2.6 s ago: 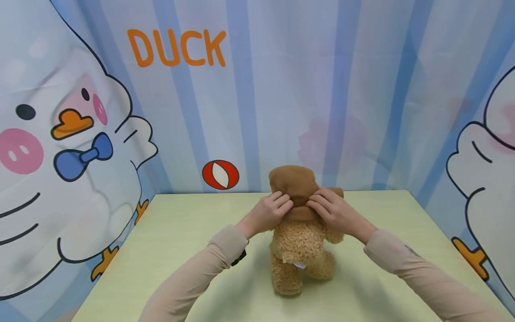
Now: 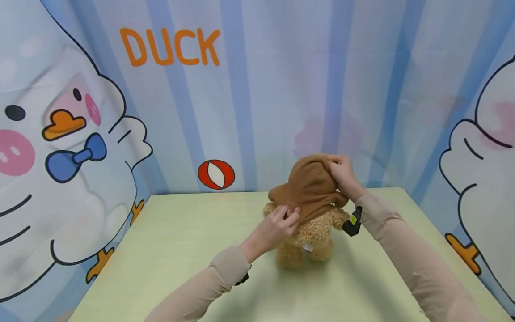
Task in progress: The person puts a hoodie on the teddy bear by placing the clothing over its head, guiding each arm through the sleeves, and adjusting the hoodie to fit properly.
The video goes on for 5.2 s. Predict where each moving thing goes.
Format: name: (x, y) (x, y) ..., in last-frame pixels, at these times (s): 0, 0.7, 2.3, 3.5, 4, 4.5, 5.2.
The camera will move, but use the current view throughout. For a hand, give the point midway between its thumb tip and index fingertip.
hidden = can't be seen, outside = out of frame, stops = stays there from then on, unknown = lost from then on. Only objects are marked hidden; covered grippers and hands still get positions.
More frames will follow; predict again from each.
tan teddy bear: (309, 231) (298, 241) (301, 233) (304, 215) (321, 212) (314, 232) (313, 234)
small brown hoodie: (311, 190) (302, 185) (309, 197) (311, 178) (319, 177) (307, 202) (297, 209)
left hand: (291, 207) (312, 203) (315, 222) (268, 196) (281, 218) (286, 171) (286, 174)
right hand: (320, 163) (306, 161) (313, 164) (319, 147) (336, 143) (299, 162) (285, 163)

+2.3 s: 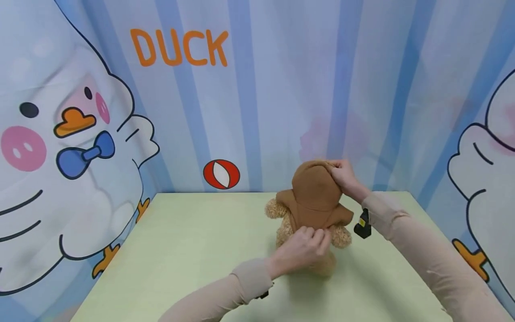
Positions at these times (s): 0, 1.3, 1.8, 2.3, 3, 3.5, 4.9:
tan teddy bear: (306, 234) (309, 217) (327, 214) (319, 233) (318, 236) (312, 221) (319, 217)
small brown hoodie: (315, 199) (316, 180) (325, 179) (312, 204) (303, 210) (299, 199) (322, 211)
left hand: (321, 224) (274, 197) (286, 219) (292, 172) (292, 175) (280, 167) (292, 200)
right hand: (319, 166) (326, 149) (342, 145) (305, 164) (291, 164) (317, 174) (314, 178)

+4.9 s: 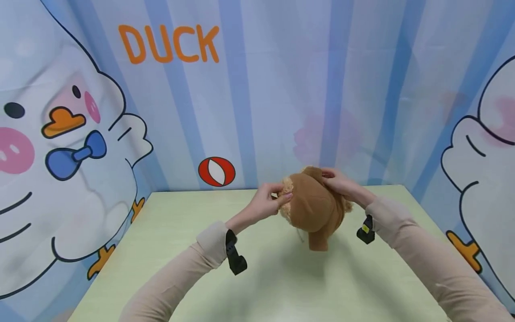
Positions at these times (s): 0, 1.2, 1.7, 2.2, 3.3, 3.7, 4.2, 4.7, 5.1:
tan teddy bear: (314, 213) (299, 222) (295, 232) (286, 215) (299, 212) stops
small brown hoodie: (316, 207) (289, 212) (289, 220) (283, 229) (298, 221) (296, 223) stops
left hand: (286, 197) (267, 173) (275, 173) (271, 166) (278, 207) (279, 208) (284, 209) (275, 212) (284, 209)

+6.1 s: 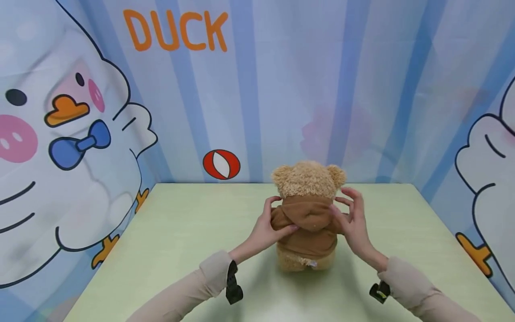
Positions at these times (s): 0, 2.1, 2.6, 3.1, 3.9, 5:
tan teddy bear: (307, 215) (312, 214) (305, 213) (302, 214) (310, 194) (303, 224)
small brown hoodie: (307, 225) (313, 210) (303, 208) (302, 212) (302, 198) (307, 222)
left hand: (285, 206) (278, 215) (315, 231) (329, 245) (299, 185) (285, 220)

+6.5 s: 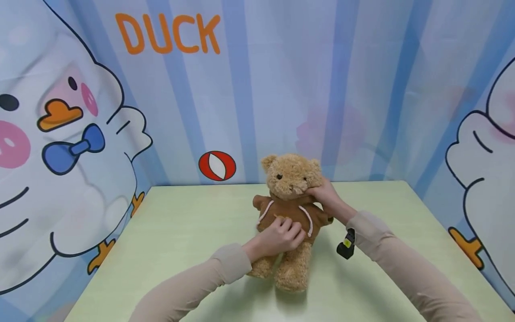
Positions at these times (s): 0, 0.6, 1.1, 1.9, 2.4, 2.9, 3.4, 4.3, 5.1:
tan teddy bear: (288, 216) (296, 216) (299, 217) (292, 224) (292, 225) (286, 220) (285, 217) (291, 223) (290, 223)
small brown hoodie: (290, 213) (298, 216) (299, 218) (302, 230) (294, 230) (288, 223) (287, 220) (291, 224) (291, 225)
left hand: (295, 226) (267, 212) (268, 231) (295, 207) (288, 193) (274, 185) (265, 182) (271, 184) (276, 187)
right hand: (301, 183) (313, 181) (313, 178) (301, 187) (301, 188) (315, 191) (314, 207) (315, 213) (320, 203)

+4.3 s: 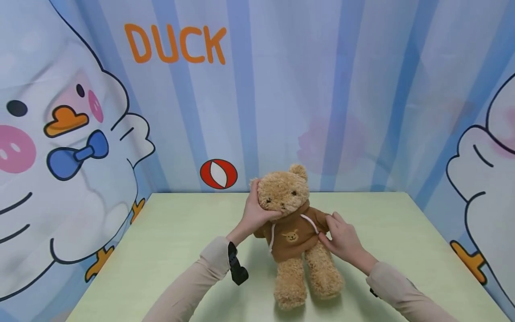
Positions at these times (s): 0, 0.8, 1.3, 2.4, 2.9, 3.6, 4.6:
tan teddy bear: (293, 233) (292, 232) (294, 234) (294, 236) (285, 234) (299, 238) (301, 239)
small brown hoodie: (293, 233) (293, 235) (295, 236) (293, 241) (283, 236) (298, 241) (300, 241)
left hand: (273, 192) (278, 196) (280, 198) (288, 202) (274, 197) (276, 194) (280, 233)
right hand: (317, 223) (323, 213) (322, 216) (321, 204) (332, 212) (301, 200) (311, 202)

